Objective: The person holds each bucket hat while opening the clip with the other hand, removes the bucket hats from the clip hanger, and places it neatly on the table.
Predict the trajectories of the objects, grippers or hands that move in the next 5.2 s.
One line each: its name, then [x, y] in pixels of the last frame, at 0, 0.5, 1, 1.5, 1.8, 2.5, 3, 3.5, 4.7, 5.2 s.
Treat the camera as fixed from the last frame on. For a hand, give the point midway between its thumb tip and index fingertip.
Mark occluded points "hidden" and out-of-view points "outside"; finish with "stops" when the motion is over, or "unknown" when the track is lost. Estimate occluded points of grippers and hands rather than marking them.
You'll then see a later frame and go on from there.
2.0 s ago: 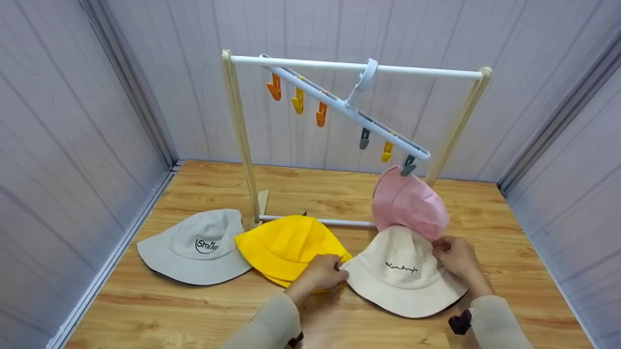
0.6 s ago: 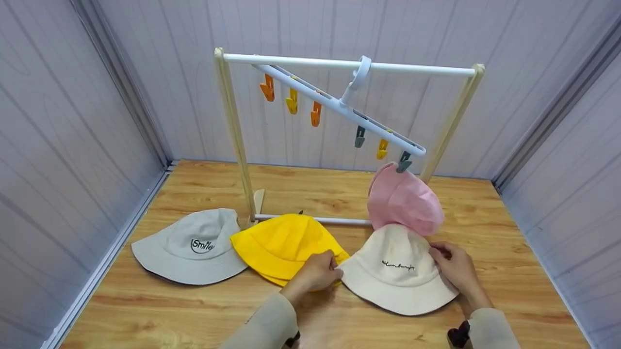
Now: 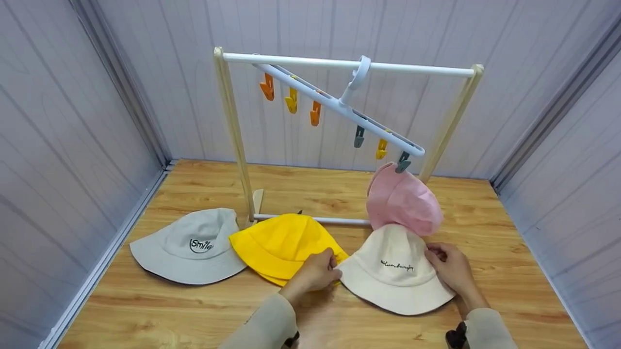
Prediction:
left hand: [336, 270] [334, 270] [335, 268] [334, 251] [339, 234] [348, 200] [360, 185] [367, 177] [377, 174] [375, 176]
right hand: [422, 247] [429, 245] [441, 234] [447, 221] [445, 209] [436, 185] [427, 170] [421, 165] [412, 164] [407, 161]

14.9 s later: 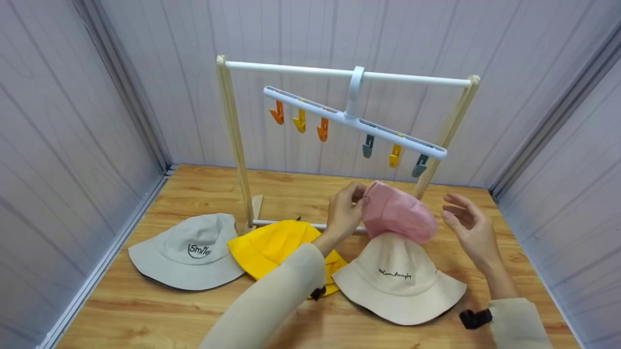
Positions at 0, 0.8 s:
right hand: [443, 203] [436, 222]

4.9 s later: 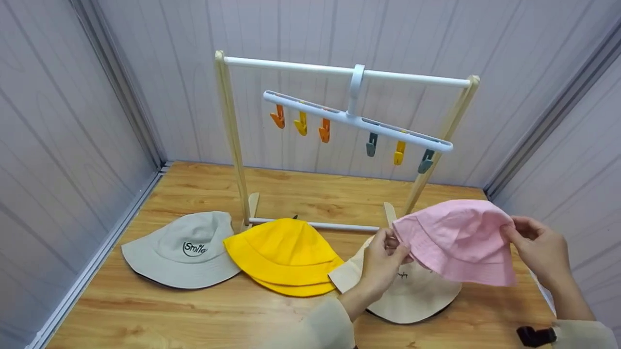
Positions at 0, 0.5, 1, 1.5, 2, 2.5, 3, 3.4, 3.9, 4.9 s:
pink bucket hat: [458, 240] [471, 262] [482, 270] [484, 270] [480, 271] stops
left hand: [405, 240] [420, 270] [432, 281] [438, 286] [439, 293] [436, 294] [436, 293] [436, 292] [437, 292] [399, 264]
right hand: [502, 222] [503, 234] [507, 238] [505, 237] [500, 239] [496, 245] [499, 245] [500, 245] [493, 241] [493, 239]

